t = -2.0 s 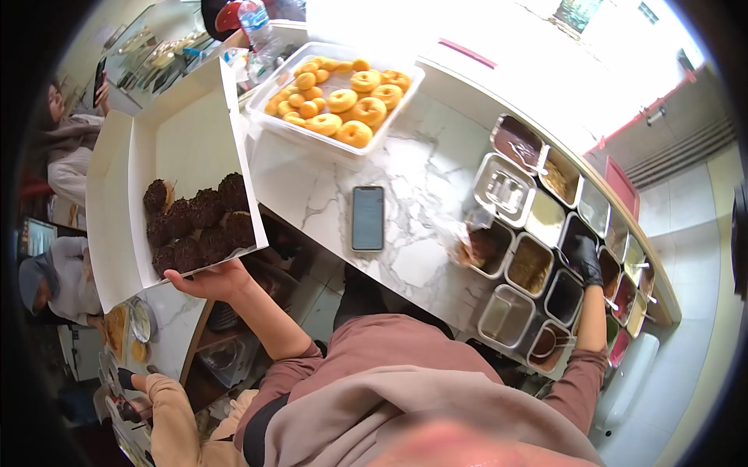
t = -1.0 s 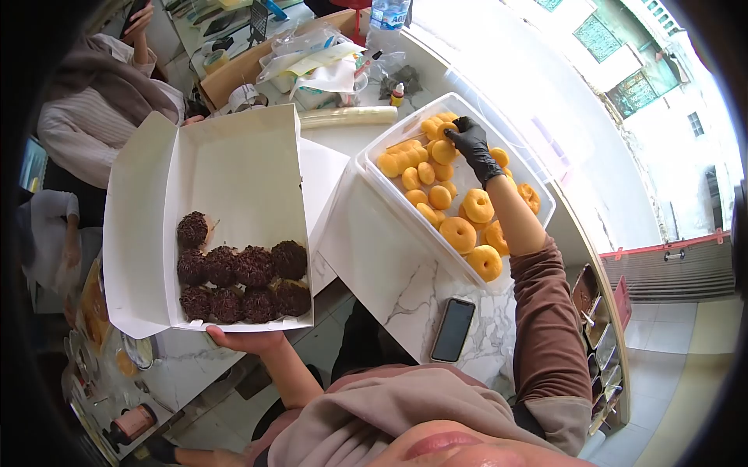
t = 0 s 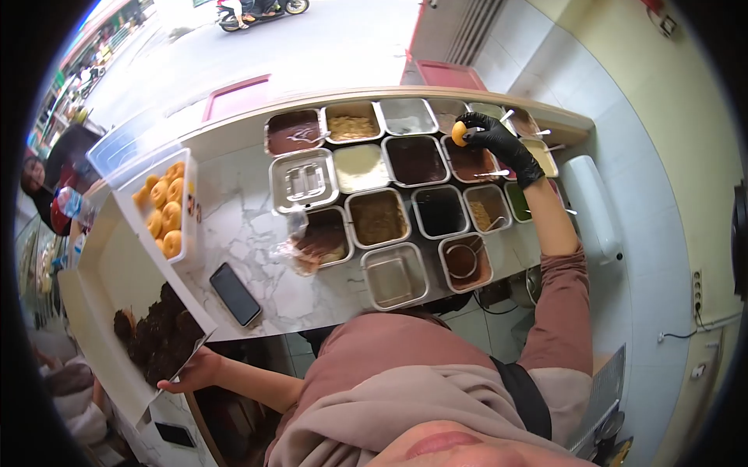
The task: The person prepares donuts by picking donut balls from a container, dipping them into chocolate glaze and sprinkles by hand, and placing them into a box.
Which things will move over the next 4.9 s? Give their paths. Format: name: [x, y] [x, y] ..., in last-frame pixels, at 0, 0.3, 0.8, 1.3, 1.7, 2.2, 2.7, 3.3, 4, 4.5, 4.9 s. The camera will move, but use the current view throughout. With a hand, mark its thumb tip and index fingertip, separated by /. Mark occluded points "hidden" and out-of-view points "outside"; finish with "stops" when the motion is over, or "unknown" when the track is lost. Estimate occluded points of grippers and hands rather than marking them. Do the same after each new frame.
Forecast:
white cardboard donut box: [134, 309] [143, 285] [150, 275] [145, 272] [146, 270] [147, 275] [166, 246] [271, 179] [298, 186] [237, 218] [117, 315]
small donut ball: [459, 134] [473, 153] [465, 154] [491, 140] [439, 141] [401, 163] [407, 156] [419, 125] [304, 179] [225, 220] [114, 318]
left hand: [152, 379]/[142, 345] [161, 376]/[148, 344] [164, 362]/[151, 327] [159, 356]/[148, 323] [158, 357]/[148, 325] [161, 357]/[150, 326] [166, 335]/[161, 298] [237, 256]/[244, 221] [276, 253]/[283, 216] [214, 309]/[215, 270] [137, 378]/[127, 351]
right hand: [464, 134]/[457, 122] [472, 158]/[473, 142] [464, 160]/[466, 147] [500, 143]/[493, 137] [448, 145]/[445, 138] [402, 168]/[398, 159] [414, 155]/[405, 151] [431, 126]/[411, 119] [320, 172]/[312, 162] [390, 139]/[385, 134] [403, 165]/[404, 161]

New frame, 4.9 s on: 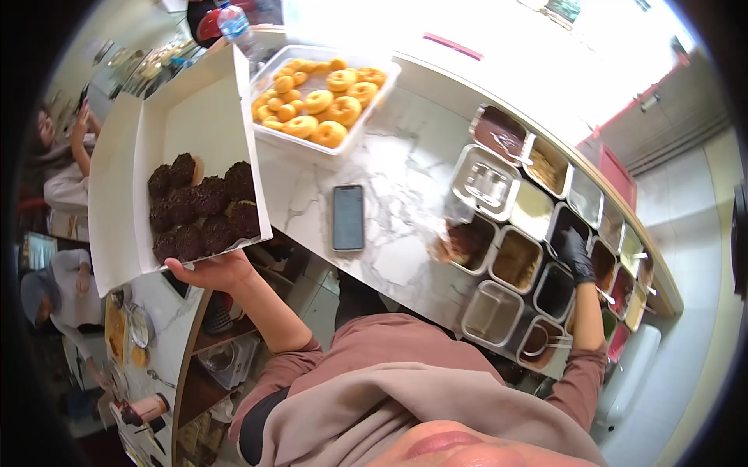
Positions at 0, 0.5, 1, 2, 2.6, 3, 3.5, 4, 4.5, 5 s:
white cardboard donut box: [191, 169] [156, 158] [157, 169] [170, 145] [278, 183] [314, 158] [323, 178] [305, 169] [302, 185] [341, 163]
small donut ball: [182, 170] [151, 160] [153, 172] [167, 149] [262, 188] [296, 160] [309, 179] [291, 168] [291, 190] [333, 166]
small donut ball: hidden hidden [296, 82] [328, 63] [625, 260] [600, 273] [619, 271] [627, 269] [555, 247] [571, 241]
left hand: [166, 265]/[172, 220] [139, 217]/[142, 200] [138, 224]/[145, 208] [148, 208]/[154, 187] [230, 310]/[230, 240] [258, 309]/[252, 234] [276, 316]/[268, 239] [251, 303]/[250, 232] [262, 319]/[256, 245] [285, 290]/[293, 223]
right hand: [560, 239]/[563, 236] [316, 86]/[317, 80] [299, 82]/[295, 76] [324, 76]/[328, 57] [629, 267]/[629, 251] [598, 276]/[605, 260] [620, 278]/[623, 267] [630, 280]/[628, 266] [557, 251]/[558, 237] [577, 250]/[571, 238]

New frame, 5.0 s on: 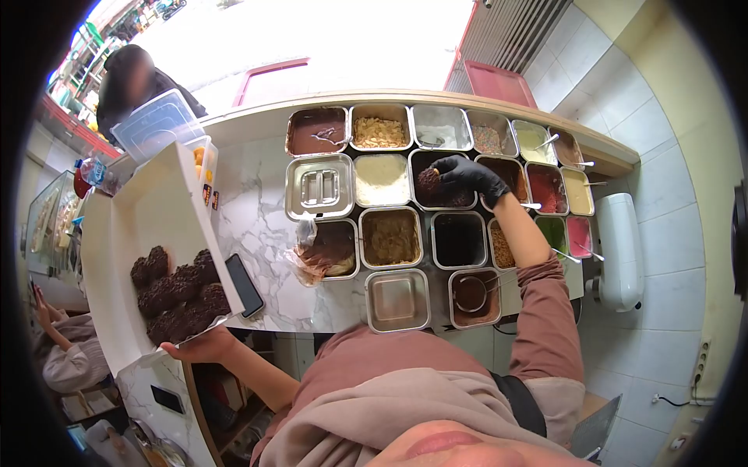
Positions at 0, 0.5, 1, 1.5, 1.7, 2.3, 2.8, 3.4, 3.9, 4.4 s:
white cardboard donut box: [161, 257] [261, 211] [280, 239] [251, 250] [182, 279] [98, 319] [103, 300] hidden hidden [104, 295]
small donut ball: [158, 262] [258, 211] [285, 240] [246, 251] [178, 284] [97, 324] [101, 307] hidden hidden [100, 299]
small donut ball: [429, 180] [422, 154] [326, 225] [276, 249] [200, 273] [103, 312] [110, 296] hidden hidden [108, 289]
left hand: [163, 344]/[159, 304] [234, 294]/[241, 256] [267, 313]/[275, 269] [233, 332]/[237, 290] [185, 366]/[179, 329] [114, 377]/[109, 357] [110, 355]/[110, 346] unknown
right hand: [440, 184]/[429, 176] [435, 155]/[415, 148] [340, 219]/[333, 212] [333, 199]/[320, 189] [421, 170]/[412, 165] [348, 158]/[349, 140] [172, 169]/[179, 163] [152, 192]/[148, 184] [141, 215]/[138, 213] [160, 241]/[152, 225]

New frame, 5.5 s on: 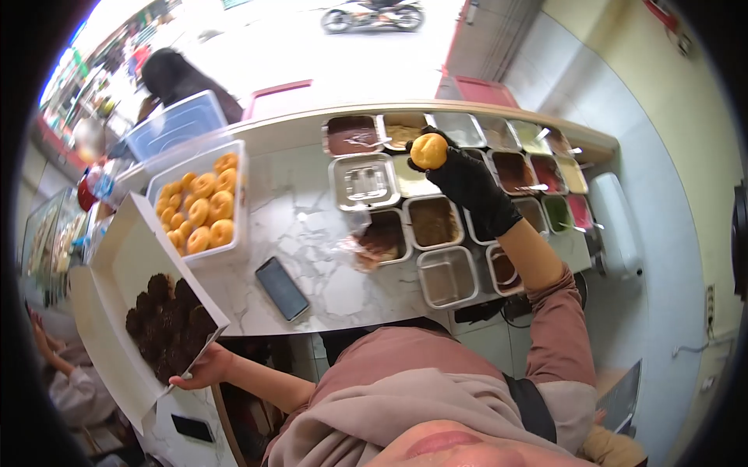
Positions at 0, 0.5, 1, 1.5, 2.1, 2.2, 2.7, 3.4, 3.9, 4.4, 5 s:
white cardboard donut box: [150, 301] [177, 286] [190, 266] [195, 258] [197, 262] [197, 261] [198, 266] [228, 222] [355, 183] [392, 191] [390, 197]
small donut ball: [145, 305] [173, 291] [181, 268] [187, 260] [186, 267] [188, 267] [191, 273] [223, 232] [354, 180] [392, 188] [388, 193]
small donut ball: [159, 290] [188, 272] [198, 251] [205, 244] [203, 251] [206, 250] [208, 259] [247, 224] [382, 185] [418, 196] [414, 201]
small donut ball: [429, 151] [520, 167] [505, 179] [521, 161] [538, 154] [527, 155] [459, 184] [461, 168] [478, 147] [435, 205] [434, 205]
left hand: [170, 376]/[153, 335] [206, 375]/[189, 344] [210, 357]/[191, 328] [212, 348]/[196, 316] [212, 352]/[194, 320] [213, 351]/[194, 319] [215, 355]/[197, 323] [233, 323]/[224, 287] [330, 249]/[331, 218] [364, 250]/[367, 218] [358, 258]/[359, 222]
right hand: [430, 153]/[414, 137] [523, 172]/[521, 156] [507, 180]/[505, 172] [527, 167]/[525, 154] [547, 160]/[538, 152] [536, 158]/[527, 151] [464, 185]/[459, 179] [473, 165]/[460, 156] [492, 146]/[472, 135] [445, 191]/[430, 185] [443, 190]/[432, 180]

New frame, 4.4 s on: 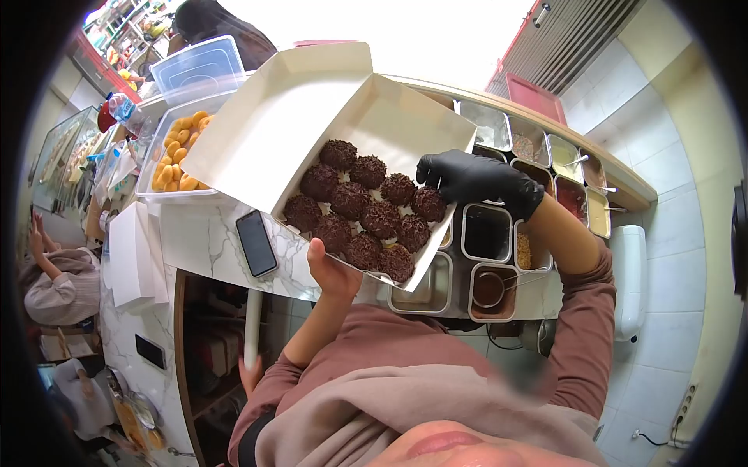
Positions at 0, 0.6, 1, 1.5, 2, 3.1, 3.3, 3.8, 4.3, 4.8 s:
white cardboard donut box: [368, 175] [362, 181] [352, 178] [228, 213] [105, 286] [109, 256] [113, 258] [150, 257] [171, 200] [186, 183]
small donut ball: [368, 172] [360, 177] [350, 176] [220, 216] [103, 293] [105, 260] [108, 262] [142, 259] [156, 207] [174, 192]
small donut ball: [399, 189] [390, 194] [379, 191] [251, 219] [113, 281] [113, 254] [117, 254] [152, 248] [175, 198] [196, 185]
small donut ball: [429, 203] [422, 207] [411, 205] [284, 219] [121, 265] [121, 244] [125, 243] [163, 235] [195, 188] [220, 175]
small donut ball: hidden hidden hidden hidden hidden [167, 145] [208, 126] [542, 165] [525, 191] [554, 177]
left hand: [312, 240]/[333, 201] [300, 246]/[321, 204] [289, 252]/[308, 210] [197, 312]/[202, 267] [119, 355]/[114, 325] [105, 305]/[105, 291] [112, 313]/[109, 293] [151, 342]/[144, 305] [152, 312]/[151, 266] [161, 294]/[165, 249]
right hand: [441, 191]/[425, 179] [438, 188]/[427, 173] [439, 182]/[421, 164] [470, 175]/[473, 172] [461, 175]/[463, 166] [167, 146]/[167, 140] [210, 121]/[208, 113] [546, 171]/[544, 153] [525, 196]/[524, 183] [560, 184]/[556, 170]

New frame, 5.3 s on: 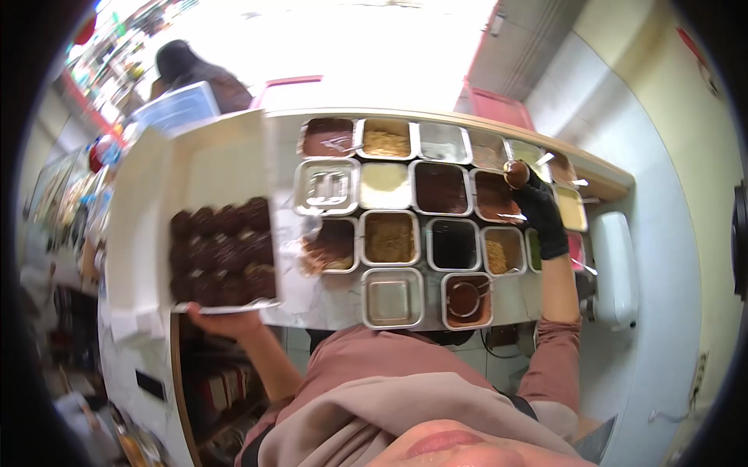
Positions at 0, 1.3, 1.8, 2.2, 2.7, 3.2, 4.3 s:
white cardboard donut box: [210, 219] [181, 275] [130, 276] [112, 300] [119, 294] [141, 275] [165, 237]
small donut ball: [203, 221] [182, 270] [127, 280] [109, 306] [116, 300] [137, 280] [159, 245]
small donut ball: [229, 218] [201, 275] [140, 274] [118, 297] [127, 291] [152, 270] [177, 237]
small donut ball: [256, 214] [219, 277] [152, 265] [127, 284] [137, 279] [168, 257] [198, 227]
small donut ball: [515, 174] [179, 236] [110, 268] [96, 301] [102, 294] [122, 269] [146, 229]
small donut ball: hidden hidden hidden [169, 184] [160, 165] [408, 124] [496, 185]
left hand: [189, 308]/[193, 271] [182, 341]/[188, 301] [134, 345]/[134, 315] [119, 352]/[118, 335] [126, 352]/[126, 333] [146, 345]/[144, 316] [158, 315]/[158, 287]
right hand: [521, 183]/[513, 167] [187, 219]/[176, 213] [125, 178]/[117, 175] [170, 181]/[165, 179] [157, 169]/[159, 162] [411, 133]/[406, 111] [496, 194]/[494, 181]

